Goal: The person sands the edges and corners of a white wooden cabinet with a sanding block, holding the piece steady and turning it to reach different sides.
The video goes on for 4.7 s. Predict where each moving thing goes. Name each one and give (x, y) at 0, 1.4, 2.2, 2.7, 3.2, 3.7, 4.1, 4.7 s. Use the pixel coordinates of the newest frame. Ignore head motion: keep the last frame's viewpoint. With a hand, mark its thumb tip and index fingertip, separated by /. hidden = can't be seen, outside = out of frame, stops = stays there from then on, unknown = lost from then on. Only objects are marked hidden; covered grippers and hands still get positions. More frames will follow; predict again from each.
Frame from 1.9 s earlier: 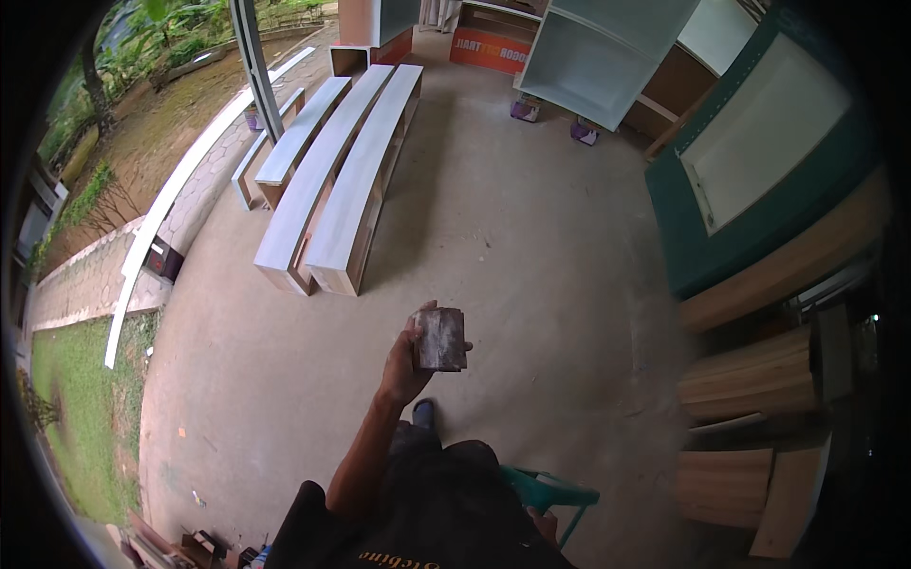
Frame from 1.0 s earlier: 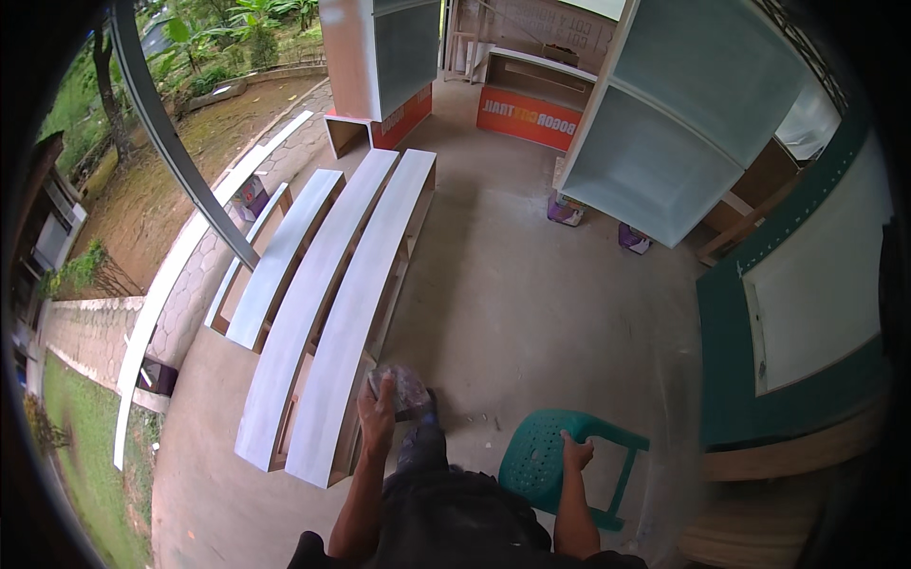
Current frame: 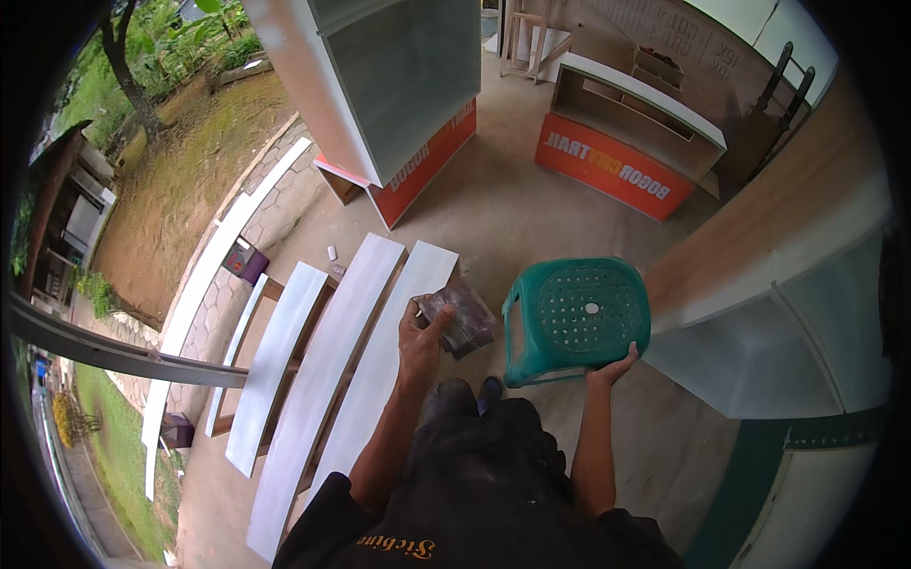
dark sanding block: (458, 317) hidden (480, 69) (442, 47) outside outside outside outside
green plastic stool: (576, 319) (480, 201) (506, 82) (506, 82) (506, 82) hidden hidden hidden
left hand: (452, 304)/(443, 296) (491, 185)/(490, 190) (489, 57)/(477, 61) (446, 42)/(443, 50) outside unknown
right hand: (636, 341)/(625, 329) (512, 189)/(515, 206) (495, 70)/(484, 83) (460, 41)/(449, 55) outside outside outside outside

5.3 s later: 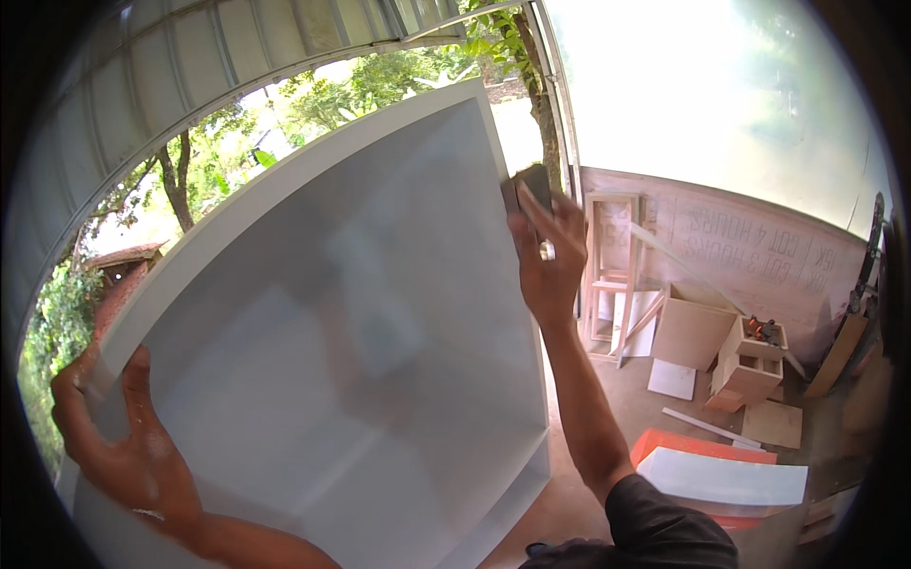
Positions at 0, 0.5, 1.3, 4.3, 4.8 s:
dark sanding block: (528, 196) (509, 114) (514, 137) (543, 340) (539, 328)
left hand: (124, 357)/(93, 355) (120, 363)/(91, 360) (124, 352)/(92, 351) (121, 347)/(90, 323) (115, 354)/(96, 329)
right hand: (505, 198)/(515, 170) (494, 154)/(501, 126) (487, 131)/(494, 103) (532, 351)/(541, 329) (521, 325)/(530, 300)

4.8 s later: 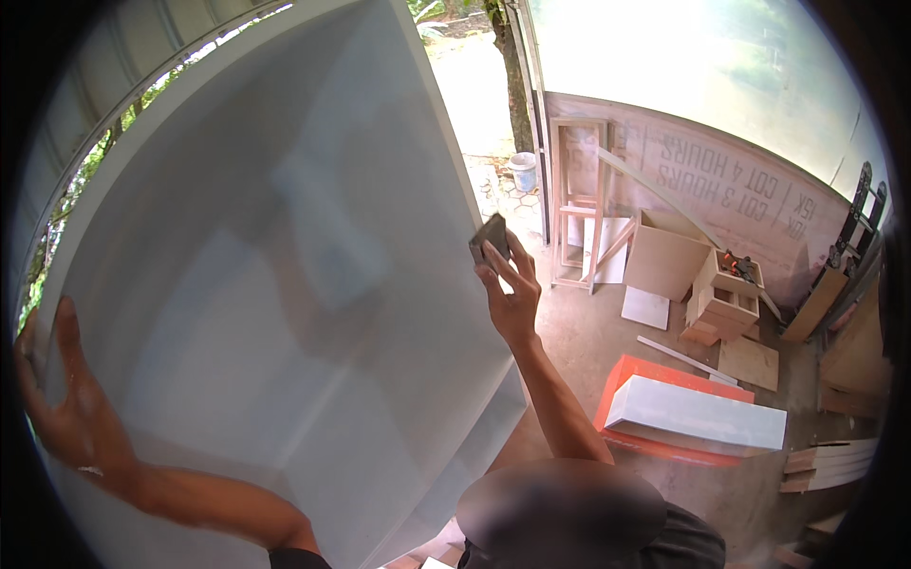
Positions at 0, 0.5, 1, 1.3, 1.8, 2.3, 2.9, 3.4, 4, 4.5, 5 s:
dark sanding block: (490, 240) (490, 238) (461, 148) (405, 6) (384, 5) (345, 18) (420, 1) outside (370, 19) (423, 7) (419, 10)
left hand: (65, 328)/(50, 311) (64, 321)/(37, 326) (59, 308)/(49, 316) (60, 296)/(55, 316) (60, 291)/(53, 310) (61, 293)/(52, 306) (61, 296)/(51, 310) (59, 297)/(51, 310) (61, 290)/(56, 317) stops
right hand: (470, 238)/(477, 210) (470, 249)/(478, 222) (447, 174)/(460, 138) (380, 27)/outside (367, 29)/(368, 3) (328, 55)/(327, 22) (395, 26)/outside (402, 16)/outside (359, 49)/(356, 19) (399, 29)/outside (402, 28)/outside

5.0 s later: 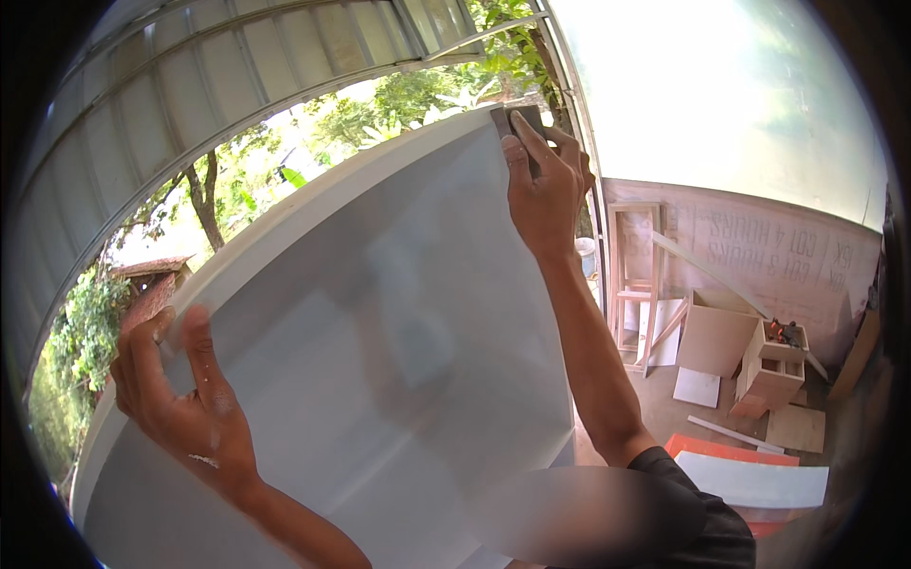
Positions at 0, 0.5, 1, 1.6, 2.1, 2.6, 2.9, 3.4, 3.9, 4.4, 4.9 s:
dark sanding block: (520, 131) (342, 209) (453, 152) (393, 208) (456, 146) (459, 151) (446, 157) (475, 151) (330, 227) (360, 191) (432, 139)
left hand: (198, 308)/(173, 323) (177, 332)/(157, 332) (182, 363)/(145, 358) (182, 377)/(143, 373) (179, 357)/(143, 354) (177, 363)/(142, 361) (175, 363)/(141, 361) (178, 364)/(141, 359) (173, 365)/(140, 362) (167, 368)/(137, 365) (168, 371)/(136, 367)
right hand: (508, 147)/(513, 119) (352, 235)/(322, 196) (439, 188)/(435, 149) (431, 196)/(435, 152) (425, 191)/(423, 144) (421, 199)/(417, 155) (414, 209)/(414, 164) (436, 195)/(439, 152) (349, 250)/(335, 199) (356, 236)/(343, 190) (401, 186)/(402, 142)

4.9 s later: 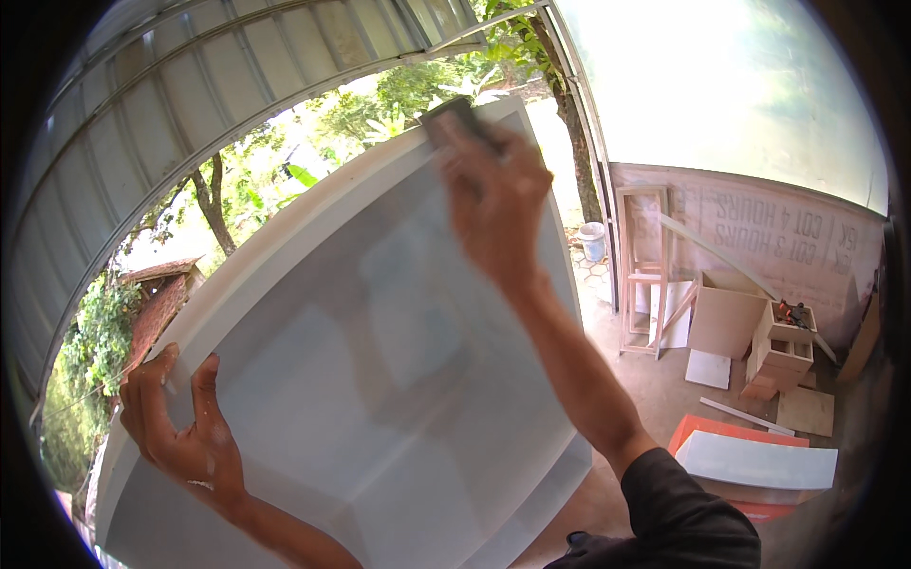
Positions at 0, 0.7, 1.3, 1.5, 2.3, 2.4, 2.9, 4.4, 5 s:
dark sanding block: (458, 129) (438, 145) (514, 108) (565, 117) (629, 276) (633, 274) (587, 225) (136, 449) (113, 468)
left hand: (205, 359)/(171, 357) (205, 357)/(171, 356) (194, 364)/(162, 357) (252, 342)/(183, 306) (498, 152)/(508, 103) (506, 150)/(517, 102) (412, 223)/(423, 156) (143, 543)/(136, 552) (149, 534)/(157, 539)
right hand: (430, 173)/(431, 133) (423, 179)/(422, 139) (487, 130)/(497, 98) (565, 129)/(569, 109) (637, 269)/(633, 253) (640, 267)/(636, 252) (585, 226)/(593, 196) (174, 468)/(139, 480) (143, 477)/(112, 490)

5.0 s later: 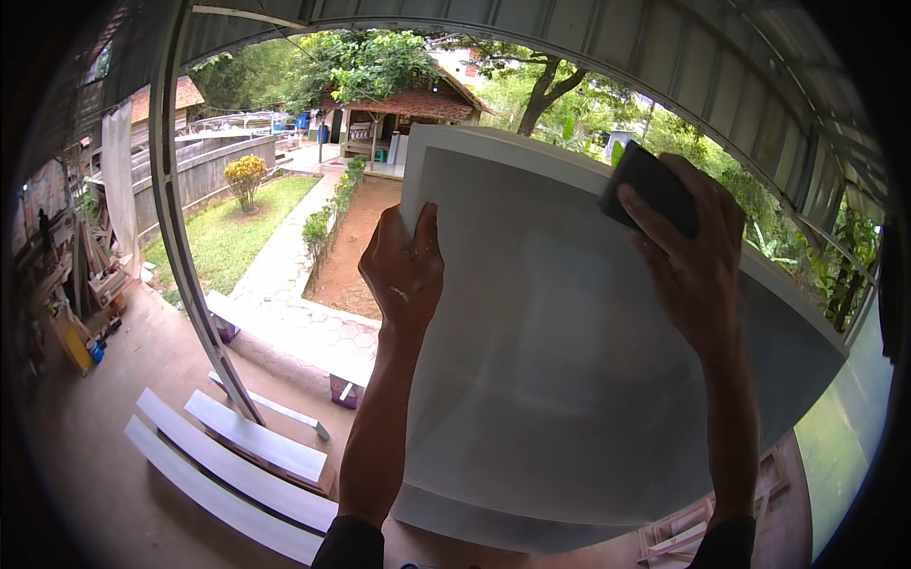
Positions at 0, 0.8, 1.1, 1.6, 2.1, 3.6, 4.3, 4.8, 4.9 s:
dark sanding block: (649, 192) (593, 163) (579, 158) (529, 135) (515, 136) (478, 126) (635, 189) (492, 287) (493, 287)
left hand: (430, 209)/(419, 220) (448, 213)/(435, 217) (448, 212)/(434, 215) (447, 209)/(433, 214) (442, 210)/(430, 213) (439, 210)/(425, 213) (442, 207)/(428, 211) (452, 197)/(425, 207) (453, 194)/(424, 207)
right hand: (634, 227)/(613, 184) (565, 194)/(535, 163) (557, 193)/(522, 164) (538, 190)/(503, 159) (548, 197)/(508, 165) (516, 184)/(487, 155) (612, 218)/(589, 183) (491, 330)/(477, 268) (485, 335)/(477, 269)

